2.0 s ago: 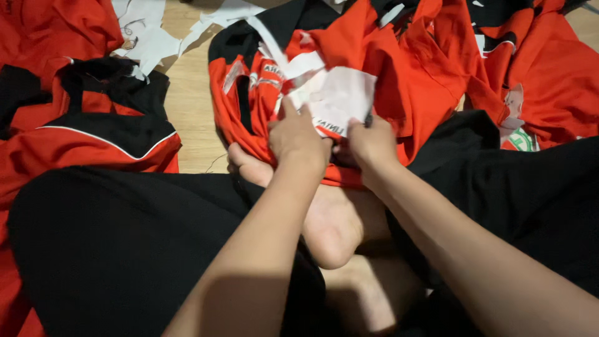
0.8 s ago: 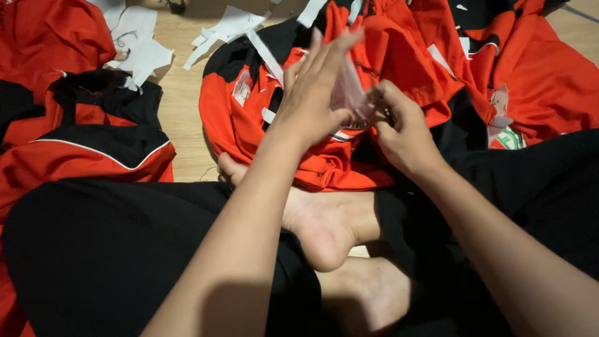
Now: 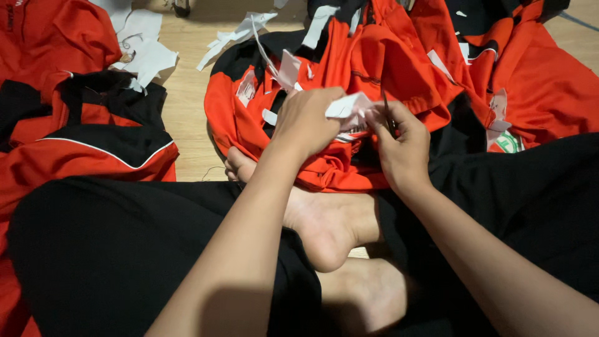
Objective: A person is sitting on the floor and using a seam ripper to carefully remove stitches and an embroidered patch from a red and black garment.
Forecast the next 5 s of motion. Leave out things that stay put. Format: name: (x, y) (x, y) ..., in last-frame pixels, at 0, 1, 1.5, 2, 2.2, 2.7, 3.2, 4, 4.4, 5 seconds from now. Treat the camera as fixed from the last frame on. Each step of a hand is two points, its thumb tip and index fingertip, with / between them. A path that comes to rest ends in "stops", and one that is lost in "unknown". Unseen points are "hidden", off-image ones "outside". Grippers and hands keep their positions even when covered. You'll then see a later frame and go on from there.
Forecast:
black thread snips: (389, 117) (366, 112) (363, 108) (364, 107) (365, 112) (397, 106) (381, 124) (393, 124) (390, 122) (393, 151)
white embroidery backing sheet: (349, 108) (348, 93) (347, 92) (348, 93) (350, 95) (346, 82) (346, 108) (345, 93) (348, 93) (355, 98)
left hand: (353, 118)/(346, 112) (344, 94)/(342, 98) (344, 100)/(345, 100) (347, 104)/(345, 101) (348, 107)/(346, 101) (351, 147)/(347, 102) (343, 126)/(326, 137) (355, 130)/(352, 128) (348, 129)/(347, 131) (338, 133)/(339, 131)
right hand: (367, 112)/(368, 109) (369, 115)/(365, 105) (365, 109)/(358, 126) (367, 107)/(364, 129) (365, 109)/(362, 130) (360, 96)/(385, 89) (352, 136)/(363, 139) (359, 117)/(367, 126) (363, 125)/(368, 126) (398, 128)/(397, 129)

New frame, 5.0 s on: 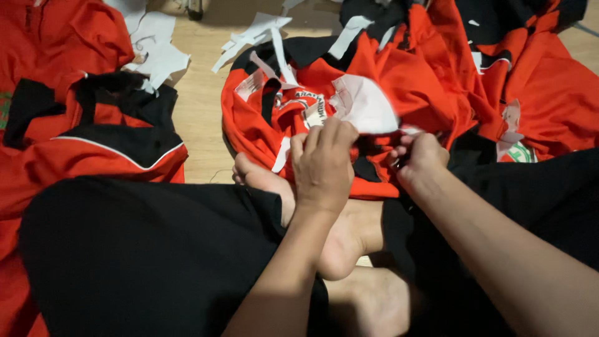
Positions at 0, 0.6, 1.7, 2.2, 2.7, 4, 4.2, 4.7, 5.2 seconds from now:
red and black garment: (339, 110) (342, 114) (348, 105) stops
black thread snips: (402, 159) (410, 128) (398, 126) (412, 124) (414, 127) (400, 153) (398, 167) hidden hidden
white embroidery backing sheet: (365, 105) (359, 104) (377, 98) (380, 102) (386, 98) (379, 96) (387, 95) stops
left hand: (350, 141)/(352, 139) (347, 159)/(343, 137) (349, 140)/(333, 133) (353, 123)/(333, 119) (356, 148)/(342, 123) (365, 127)/(350, 131) (355, 125)/(350, 137) (360, 123)/(354, 137) (361, 126)/(354, 137)
right hand: (409, 136)/(408, 138) (374, 123)/(388, 129) (387, 119)/(389, 117) (401, 113)/(395, 114) (379, 113)/(394, 120) (390, 126)/(386, 137) (384, 144)/(381, 151) (382, 137)/(380, 135) (366, 132)/(361, 145)

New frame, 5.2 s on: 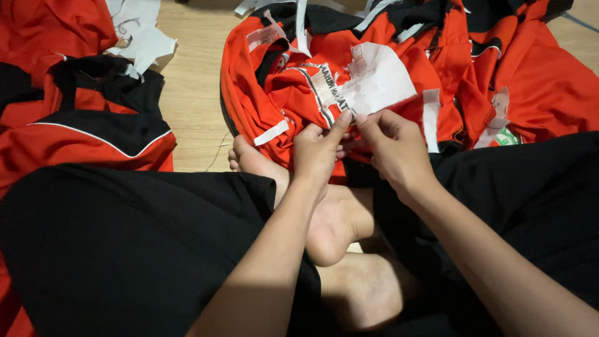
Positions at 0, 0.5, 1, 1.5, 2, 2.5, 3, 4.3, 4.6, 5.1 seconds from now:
black thread snips: hidden hidden hidden (370, 146) (368, 136) (362, 119) (365, 122) (351, 125) (345, 117) (366, 119)
white embroidery backing sheet: (379, 80) (380, 79) (383, 81) (383, 83) (379, 84) (354, 69) (357, 93) (356, 90) (355, 97) (366, 88)
left hand: (352, 112)/(345, 124) (356, 114)/(350, 126) (359, 124)/(352, 132) (360, 130)/(353, 135) (360, 132)/(354, 138) (322, 132)/(316, 136) (352, 147)/(345, 106) (338, 139)/(332, 139) (342, 138)/(336, 145) (345, 129)/(340, 119)
right hand: (357, 118)/(352, 132) (356, 117)/(357, 133) (356, 113)/(363, 131) (357, 117)/(360, 130) (357, 116)/(362, 127) (365, 121)/(345, 103) (359, 132)/(348, 111) (358, 134)/(350, 121) (346, 132)/(343, 126) (349, 116)/(369, 86)

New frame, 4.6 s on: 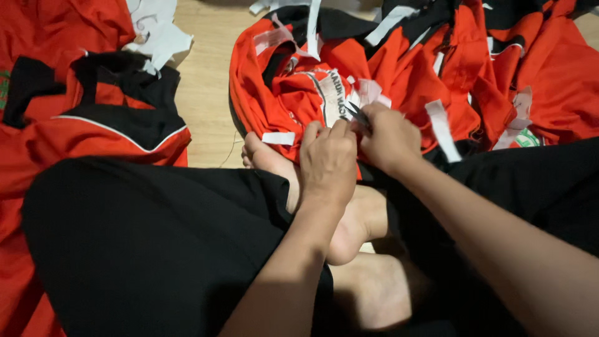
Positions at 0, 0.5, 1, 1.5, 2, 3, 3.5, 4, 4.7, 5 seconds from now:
black thread snips: (359, 115) (383, 117) (385, 151) (381, 140) (369, 128) (387, 144) hidden hidden hidden hidden
white embroidery backing sheet: (371, 95) (383, 86) (376, 86) (374, 93) (378, 92) (382, 96) (384, 95) (380, 93) (370, 87) (375, 82)
left hand: (356, 136)/(350, 143) (360, 127)/(355, 117) (356, 111)/(352, 117) (344, 113)/(347, 112) (345, 106)/(349, 106) (352, 126)/(356, 142) (359, 130)/(358, 136) (355, 127)/(355, 140) (345, 116)/(347, 133) (348, 110)/(351, 117)
right hand: (360, 130)/(357, 124) (365, 114)/(387, 84) (368, 146)/(362, 131) (376, 146)/(368, 126) (357, 127)/(358, 114) (372, 127)/(373, 138) (372, 130)/(382, 142) (355, 117)/(364, 125) (377, 138)/(367, 118) (370, 127)/(363, 117)

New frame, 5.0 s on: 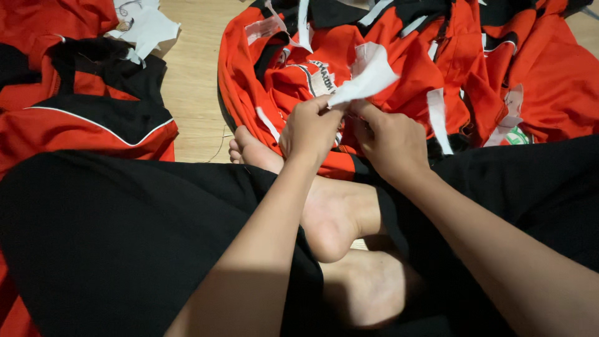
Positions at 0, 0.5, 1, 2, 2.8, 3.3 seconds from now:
black thread snips: hidden (349, 127) (347, 129) (369, 130) hidden hidden
white embroidery backing sheet: (369, 77) (345, 76) (351, 88) (369, 83) stops
left hand: (340, 106)/(344, 112) (337, 97)/(338, 121) (335, 108)/(335, 111) (345, 114)/(344, 116) (350, 112)/(345, 115) (352, 116)/(346, 119)
right hand: (363, 123)/(355, 112) (363, 130)/(354, 121) (359, 141)/(349, 121) (360, 138)/(361, 119) (358, 119)/(357, 115) (363, 117)/(365, 117)

